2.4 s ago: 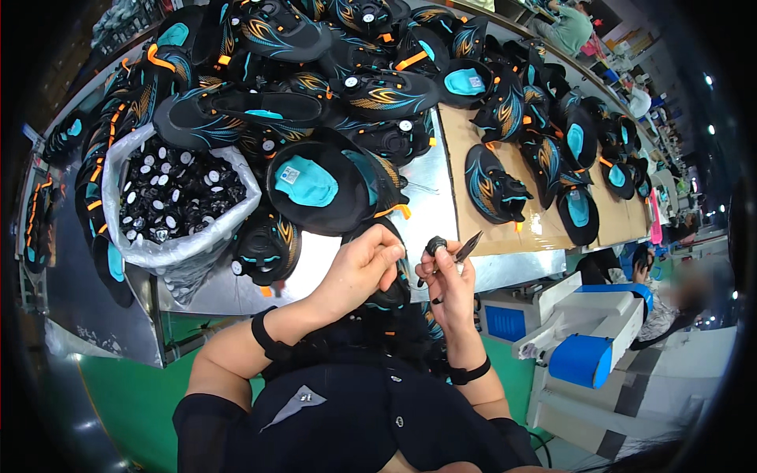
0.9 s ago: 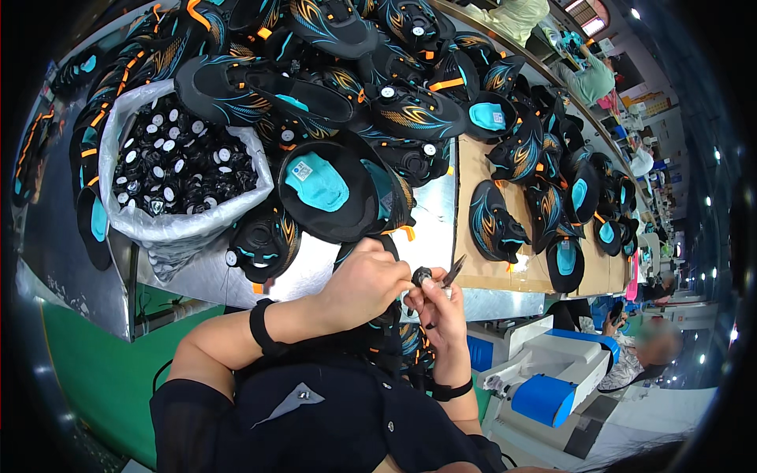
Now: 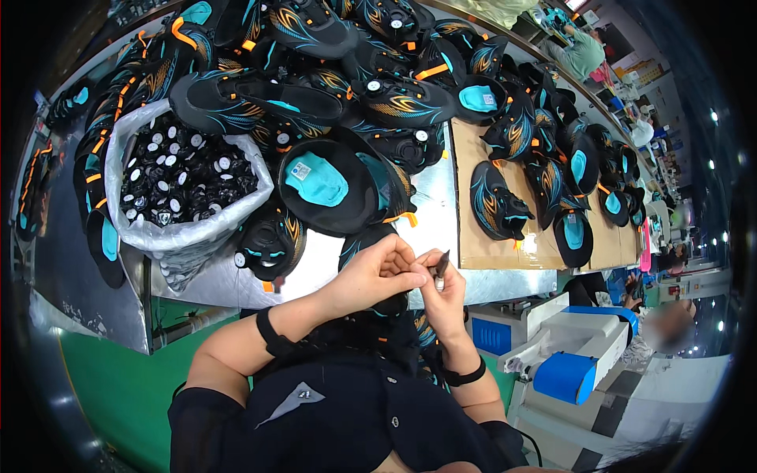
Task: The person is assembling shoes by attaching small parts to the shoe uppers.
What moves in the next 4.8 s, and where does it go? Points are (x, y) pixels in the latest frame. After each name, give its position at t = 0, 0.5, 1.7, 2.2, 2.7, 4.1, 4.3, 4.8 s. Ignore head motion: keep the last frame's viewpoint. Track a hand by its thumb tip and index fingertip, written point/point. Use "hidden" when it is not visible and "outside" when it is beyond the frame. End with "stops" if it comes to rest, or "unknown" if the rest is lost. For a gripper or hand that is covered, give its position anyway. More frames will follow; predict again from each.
metal thread snips: (441, 268) (488, 271) (446, 288) (440, 273) (423, 286) (389, 294) (433, 273) (452, 288)
left hand: (418, 276)/(417, 273) (370, 221)/(371, 232) (405, 275)/(406, 276) (404, 281)/(413, 277) (403, 269)/(398, 269) (390, 249)/(394, 260) (367, 247)/(373, 251) (399, 276)/(408, 271)
right hand: (411, 268)/(414, 270) (478, 274)/(469, 280) (446, 273)/(445, 267) (429, 284)/(422, 284) (425, 296)/(431, 278) (383, 287)/(392, 277) (403, 275)/(397, 275) (427, 273)/(428, 266)

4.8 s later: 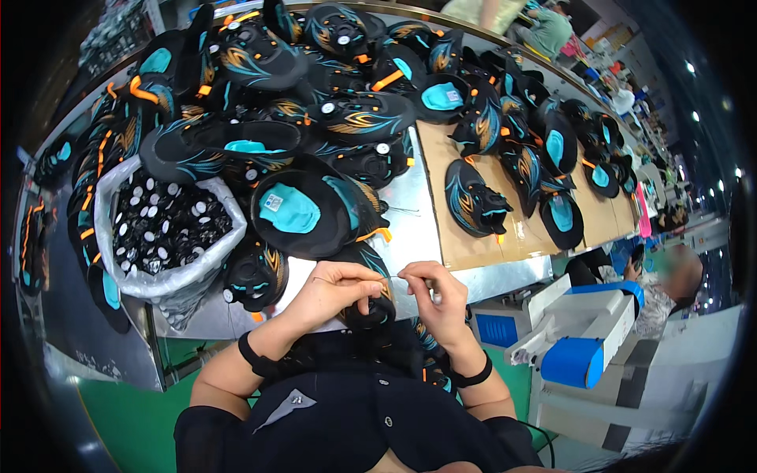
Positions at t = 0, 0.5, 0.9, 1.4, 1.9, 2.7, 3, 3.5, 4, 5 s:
metal thread snips: (434, 292) (414, 295) (430, 292) (406, 309) (406, 295) (421, 291) (427, 290) (487, 267) (522, 252) (435, 281)
black shoe upper with teal and orange pattern: (362, 287) (362, 287) (362, 287) (362, 287) (362, 287) (344, 129) (318, 60) stops
black shoe upper with teal and orange pattern: (475, 199) (475, 199) (475, 199) (475, 199) (475, 199) (476, 199) (418, 242) (387, 256) (391, 274) (391, 274)
black shoe upper with teal and orange pattern: (479, 123) (479, 123) (479, 123) (479, 123) (479, 123) (479, 123) (479, 123) (481, 145) (456, 227) (456, 227)
left hand: (379, 288)/(387, 283) (382, 295)/(380, 300) (375, 294)/(384, 285) (380, 290)/(380, 294) (385, 296)/(379, 293) (289, 28)/(301, 13) (407, 310)/(433, 246) (390, 326)/(413, 275) (182, 230)/(173, 218) (380, 266)/(386, 251)
right hand: (408, 281)/(407, 274) (416, 295)/(408, 279) (402, 295)/(401, 282) (400, 320)/(400, 303) (404, 313)/(400, 276) (486, 234)/(498, 212) (421, 286)/(423, 265) (497, 156)/(509, 148) (509, 252)/(508, 244) (405, 280)/(404, 278)

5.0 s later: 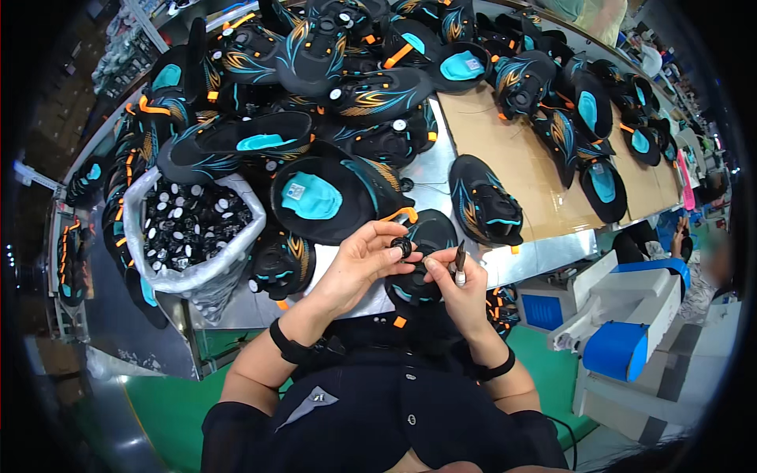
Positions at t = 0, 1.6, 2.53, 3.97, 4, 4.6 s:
metal thread snips: (460, 263) (448, 257) (449, 261) (482, 239) (481, 239) (472, 238)
round black lacing dial: (401, 247) (392, 237) (402, 241) (452, 239) (453, 239) (445, 243)
left hand: (398, 249)/(406, 233) (386, 239)/(392, 224) (398, 246)/(402, 229) (420, 259)/(419, 266) (420, 259)/(417, 268) (421, 256)/(416, 262)
right hand: (428, 263)/(428, 261) (421, 267)/(422, 267) (424, 260)/(429, 260) (457, 244)/(454, 236) (459, 245)/(454, 236) (453, 246)/(446, 245)

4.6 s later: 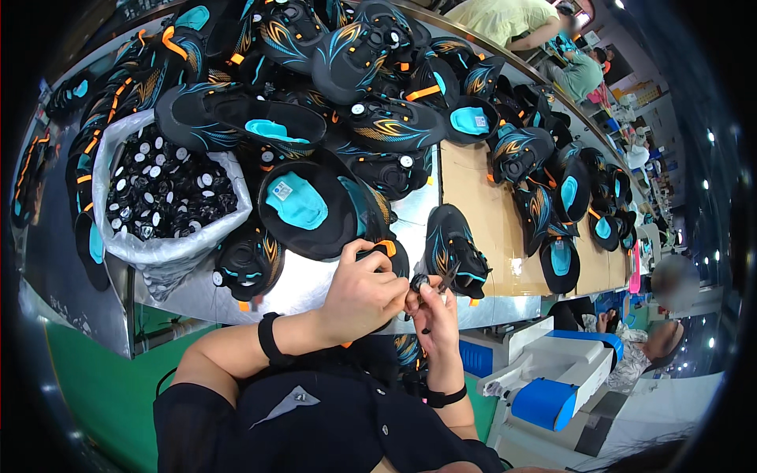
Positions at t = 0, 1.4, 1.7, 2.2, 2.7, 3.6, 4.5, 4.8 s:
metal thread snips: (445, 284) (504, 282) (507, 304) (434, 301) (428, 315) (420, 290) (441, 310) (426, 312)
left hand: (398, 291)/(393, 295) (398, 280)/(404, 256) (393, 277)/(399, 260) (401, 294)/(403, 294) (388, 289)/(386, 289) (383, 280)/(379, 294) (383, 276)/(379, 281) (382, 292)/(389, 288)
right hand: (426, 287)/(419, 284) (491, 284)/(481, 287) (478, 296)/(471, 295) (427, 287)/(427, 278) (411, 309)/(422, 299) (423, 294)/(428, 293) (420, 290)/(425, 282) (399, 298)/(400, 294)

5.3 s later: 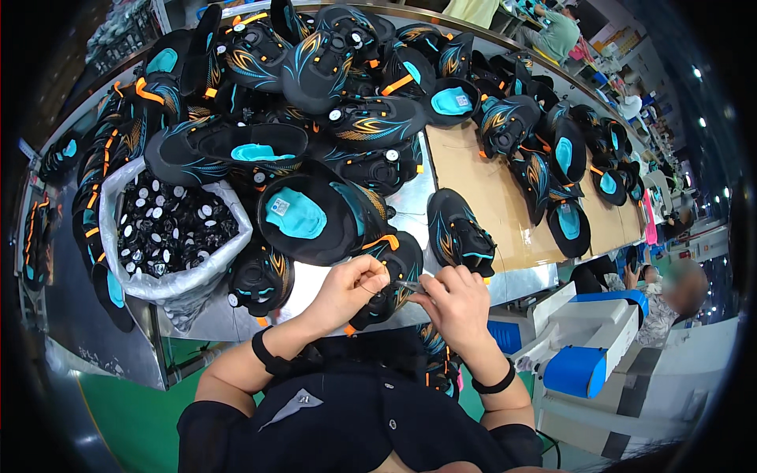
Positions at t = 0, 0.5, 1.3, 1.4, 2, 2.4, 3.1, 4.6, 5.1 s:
metal thread snips: (414, 287) (413, 289) (518, 231) (525, 220) (547, 176) (498, 225) (437, 308) (440, 286) (438, 291)
black shoe upper with teal and orange pattern: (388, 276) (388, 276) (312, 180) (252, 89) stops
black shoe upper with teal and orange pattern: (459, 233) (459, 233) (459, 233) (461, 234) (465, 253) (404, 256) (395, 273) (395, 273) (401, 278)
black shoe upper with teal and orange pattern: (531, 184) (531, 184) (531, 184) (531, 184) (529, 175) (516, 258) (469, 227) stops
round black lacing dial: hidden hidden hidden hidden hidden hidden hidden (389, 261) (414, 269)
left hand: (385, 279)/(382, 283) (392, 286)/(388, 285) (264, 209)/(262, 198) (194, 104)/(198, 97) (327, 233)/(354, 187) (413, 313)/(427, 281) (180, 253)/(173, 241) (384, 262)/(388, 249) (365, 284)/(388, 247)
right hand: (420, 295)/(429, 284) (407, 309)/(406, 270) (507, 238)/(517, 225) (485, 247)/(489, 234) (536, 182)/(545, 183) (498, 241)/(500, 233) (437, 297)/(426, 288) (411, 285)/(412, 288) (410, 279)/(418, 266)

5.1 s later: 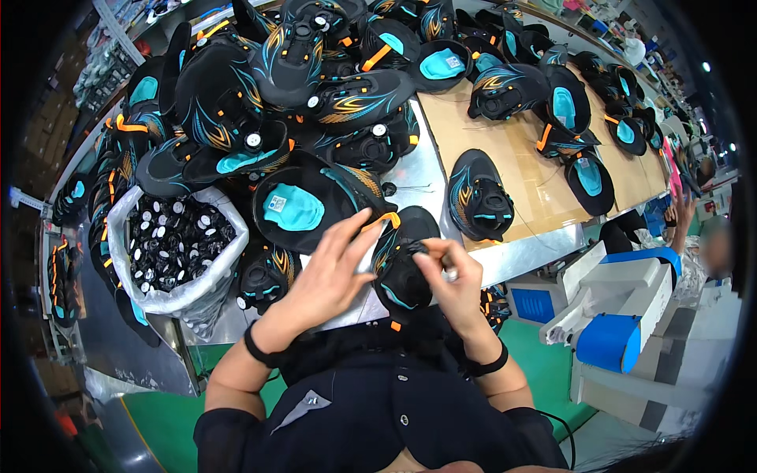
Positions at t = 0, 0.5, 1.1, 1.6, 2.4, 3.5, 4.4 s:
metal thread snips: (447, 270) (472, 244) (469, 239) (469, 235) (453, 245) (446, 266) (443, 281)
black shoe upper with teal and orange pattern: (405, 260) (383, 287) stops
round black lacing dial: (419, 248) (438, 247) (442, 243) (443, 241) (422, 266) hidden hidden
left hand: (368, 271)/(383, 229) (413, 269)/(407, 274) (409, 264)/(403, 270) (410, 266)/(403, 271) (418, 271)/(412, 261) (423, 268)/(428, 268) (409, 276)/(405, 276)
right hand: (415, 259)/(422, 245) (442, 250)/(440, 243) (451, 243)/(446, 247) (450, 242)/(448, 243) (423, 252)/(422, 253) (448, 265)/(437, 251) (428, 298)/(424, 260)

